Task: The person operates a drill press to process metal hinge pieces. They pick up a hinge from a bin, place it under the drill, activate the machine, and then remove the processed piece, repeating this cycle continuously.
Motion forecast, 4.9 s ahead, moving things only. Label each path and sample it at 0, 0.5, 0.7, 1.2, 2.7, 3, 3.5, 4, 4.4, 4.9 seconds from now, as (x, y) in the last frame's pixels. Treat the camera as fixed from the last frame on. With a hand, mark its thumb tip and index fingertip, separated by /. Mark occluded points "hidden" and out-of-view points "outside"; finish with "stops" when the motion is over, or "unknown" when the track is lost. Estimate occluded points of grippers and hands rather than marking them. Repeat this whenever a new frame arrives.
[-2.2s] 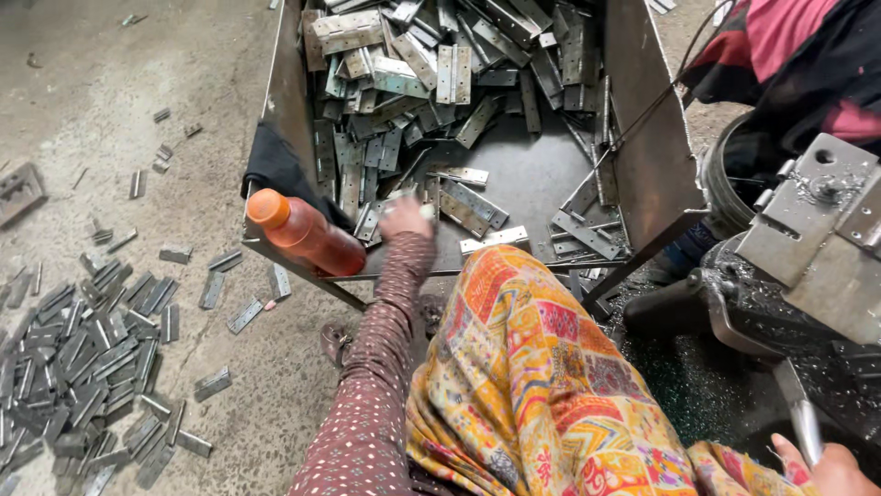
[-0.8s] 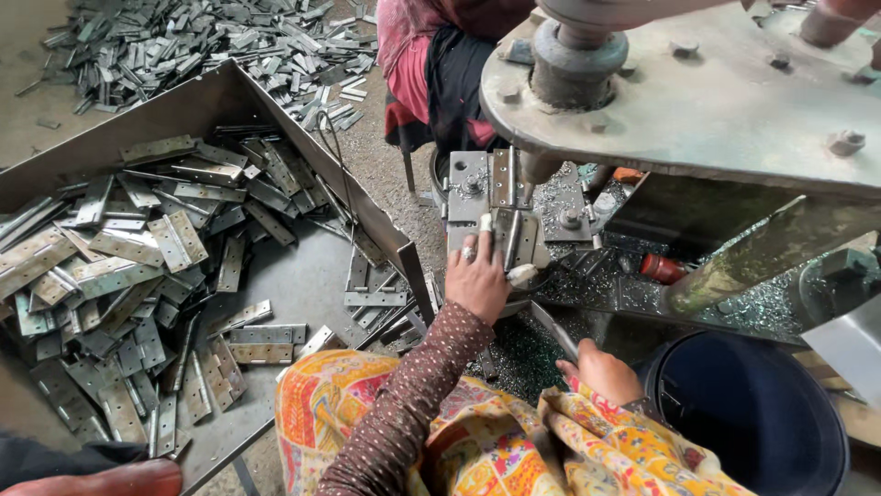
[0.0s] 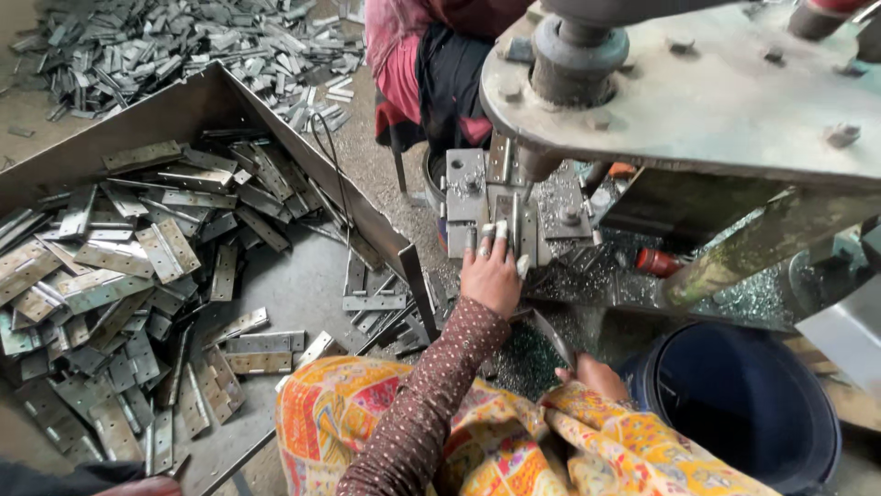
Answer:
metal feed lever: (548, 331) (551, 330) (553, 325) (546, 331) (557, 318) (561, 313) (560, 312) (550, 330) (556, 314) (555, 328)
gray steel hinge: (516, 220) (515, 201) (513, 206) (510, 192) (523, 247) (548, 265) (493, 216) (514, 225) stops
left hand: (514, 269)/(504, 254) (512, 241)/(506, 236) (512, 244)/(507, 237) (512, 240)/(509, 235) (524, 287)/(527, 266) (537, 272)/(530, 269) (486, 245)/(474, 219) (530, 265)/(515, 245) (525, 257)/(512, 242) (520, 257)/(508, 236)
right hand: (556, 367)/(576, 366) (556, 378)/(578, 377) (559, 362)/(585, 355) (554, 378)/(580, 367) (573, 326)/(602, 304) (584, 318)/(620, 294) (566, 338)/(595, 317) (559, 369)/(580, 364) (565, 356)/(590, 347) (564, 359)/(584, 361)

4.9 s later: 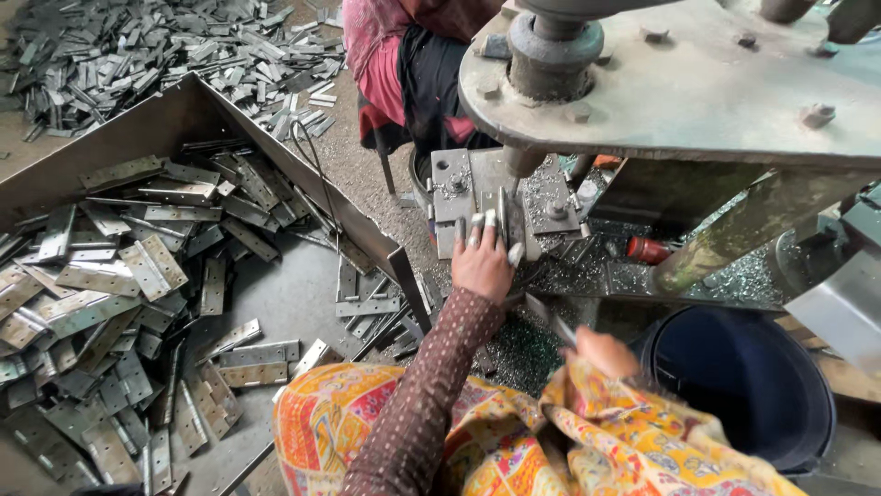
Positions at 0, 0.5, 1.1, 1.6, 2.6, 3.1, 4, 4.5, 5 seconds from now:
metal feed lever: (548, 317) (544, 325) (542, 320) (544, 315) (549, 297) (542, 302) (553, 308) (557, 314) (556, 317)
gray steel hinge: (501, 215) (494, 200) (494, 183) (485, 163) (494, 166) (494, 166) (494, 166) (498, 151) (500, 151)
rust-stained steel hinge: (215, 398) (215, 398) (215, 398) (215, 398) (215, 398) (197, 381) (519, 229) (512, 214) (514, 214)
left hand: (508, 249)/(495, 229) (500, 242)/(492, 230) (501, 233)/(497, 233) (493, 209)/(487, 213) (286, 318)/(268, 297) (213, 386)/(196, 389) (501, 278)/(490, 250) (512, 255)/(501, 243) (511, 253)/(504, 237)

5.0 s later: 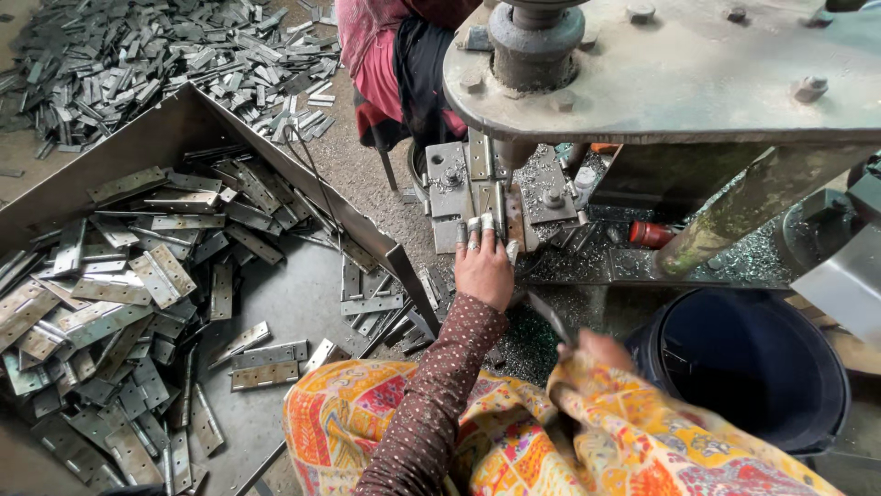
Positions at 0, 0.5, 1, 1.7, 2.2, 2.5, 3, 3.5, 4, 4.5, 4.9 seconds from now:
metal feed lever: (549, 316) (550, 295) (548, 301) (551, 302) (543, 296) (552, 304) (546, 298) (544, 294) (549, 312) (550, 304) (549, 311)
rust-stained steel hinge: (501, 215) (495, 192) (496, 191) (489, 165) (494, 188) (532, 259) (483, 210) (498, 210) (500, 206) (494, 191) (490, 194)
left hand: (502, 253)/(494, 238) (499, 232)/(493, 227) (497, 231)/(494, 226) (495, 209)/(490, 208) (499, 241)/(498, 237) (519, 279)/(518, 268) (486, 232)/(481, 214) (509, 249)/(495, 239) (510, 255)/(496, 247) (500, 238)/(490, 241) (496, 233)/(492, 234)
right hand: (558, 348)/(578, 350) (568, 333)/(588, 337) (564, 338)/(584, 339) (566, 344)/(587, 339) (563, 322)/(585, 306) (569, 308)/(601, 277) (567, 312)/(597, 281) (558, 335)/(583, 316) (554, 366)/(578, 358) (555, 364)/(575, 345) (556, 349)/(578, 344)

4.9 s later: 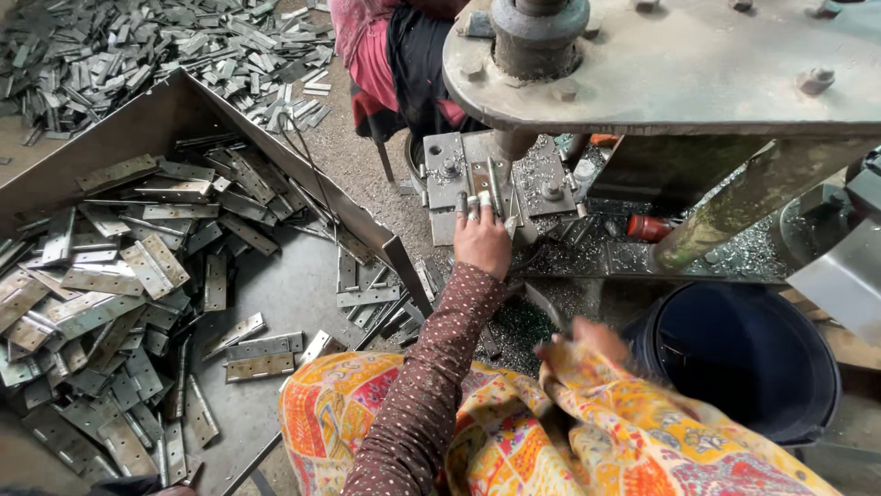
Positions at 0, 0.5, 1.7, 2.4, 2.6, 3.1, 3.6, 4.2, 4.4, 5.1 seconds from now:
metal feed lever: (545, 307) (542, 293) (546, 311) (531, 286) (537, 285) (534, 287) (532, 296) (528, 293) (529, 293) (536, 309)
rust-stained steel hinge: (491, 189) (492, 182) (495, 157) (475, 165) (475, 165) (475, 165) (475, 165) (475, 165) (471, 156) (475, 141)
tarnished steel hinge: (262, 360) (262, 360) (262, 360) (262, 360) (262, 360) (232, 359) (362, 219) (491, 229) (487, 214) (493, 202)
left hand: (496, 228)/(491, 229) (498, 228)/(492, 229) (496, 206)/(491, 213) (189, 354)/(159, 331) (208, 378)/(209, 347) (247, 372)/(249, 355) (365, 255)/(363, 244) (503, 272)/(479, 248) (494, 255)/(477, 240) (503, 255)/(485, 243)
right hand: (551, 345)/(573, 340) (551, 331)/(574, 331) (552, 347)/(575, 352) (558, 321)/(578, 309) (566, 321)/(585, 307) (562, 323)/(578, 304) (552, 336)/(564, 307) (545, 332)/(567, 316) (543, 327)/(568, 316) (529, 376)/(565, 361)

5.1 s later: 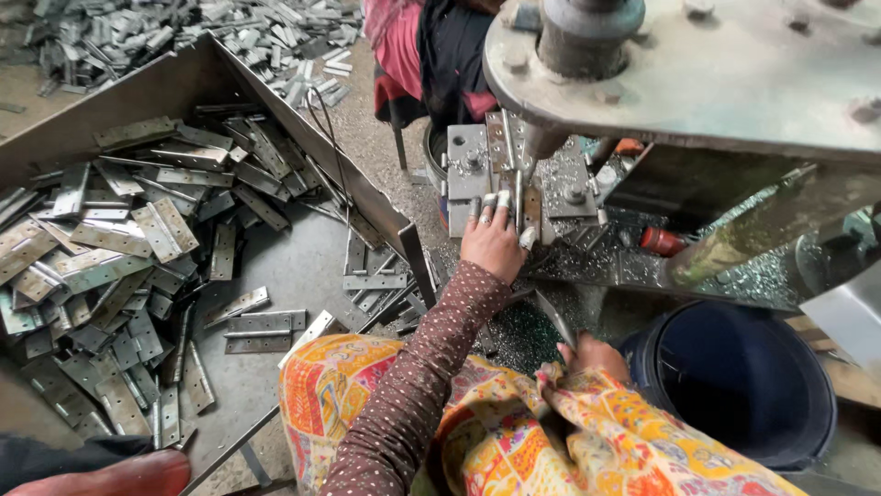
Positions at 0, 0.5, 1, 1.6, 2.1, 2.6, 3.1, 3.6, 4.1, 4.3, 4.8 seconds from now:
tarnished steel hinge: (519, 204) (512, 200) (515, 179) (515, 165) (507, 165) (507, 186) (535, 244) (492, 210) (514, 218) (512, 212) (513, 186)
left hand: (525, 258)/(508, 244) (513, 233)/(505, 228) (520, 219)/(513, 221) (513, 210)/(508, 210) (504, 206)/(499, 210) (510, 239)/(506, 235) (528, 250)/(518, 242) (489, 246)/(476, 223) (520, 254)/(506, 234) (516, 252)/(503, 237) (512, 234)/(503, 224)
right hand: (541, 382)/(578, 370) (559, 358)/(583, 362) (560, 349)/(585, 354) (563, 356)/(586, 357) (557, 353)/(577, 358) (562, 327)/(585, 316) (577, 312)/(609, 290) (558, 332)/(582, 307) (557, 357)/(577, 358) stops

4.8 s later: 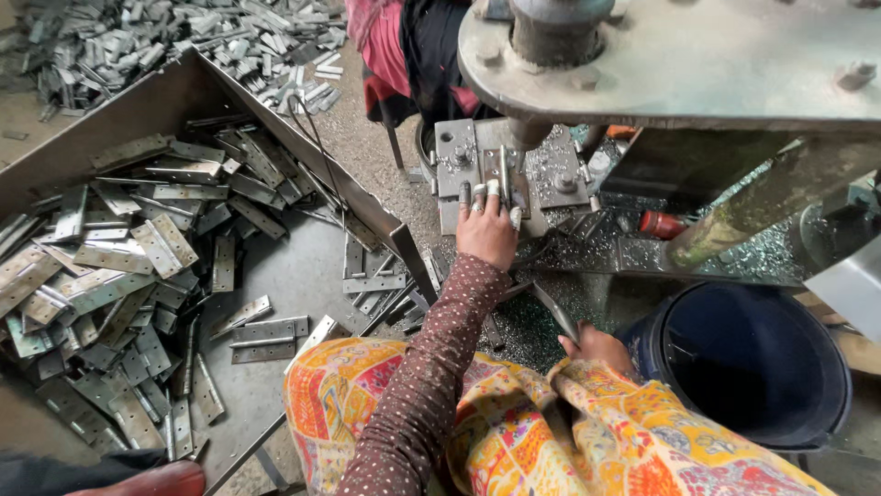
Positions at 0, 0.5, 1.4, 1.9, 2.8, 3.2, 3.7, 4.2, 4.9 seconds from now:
metal feed lever: (552, 306) (546, 327) (561, 308) (554, 293) (551, 306) (547, 308) (551, 313) (553, 301) (550, 311)
tarnished steel hinge: (504, 179) (500, 183) (498, 156) (498, 156) (498, 156) (498, 156) (497, 150) (495, 138) hidden
dark steel hinge: (264, 344) (264, 344) (264, 344) (260, 350) (318, 272) (496, 227) (510, 212) (502, 193) (500, 169)
left hand: (507, 227)/(498, 217) (507, 218)/(503, 215) (457, 236)/(456, 216) (257, 368)/(261, 319) (297, 291)/(301, 255) (496, 263)/(474, 214) (521, 252)/(500, 230) (511, 229)/(497, 216) (512, 211)/(504, 209)
right hand: (557, 346)/(576, 347) (557, 354)/(576, 353) (568, 341)/(595, 340) (572, 329)/(601, 328) (562, 339)/(588, 337) (560, 342)/(585, 337) (559, 355)/(586, 350) (565, 341)/(588, 341) (561, 355)/(585, 358)

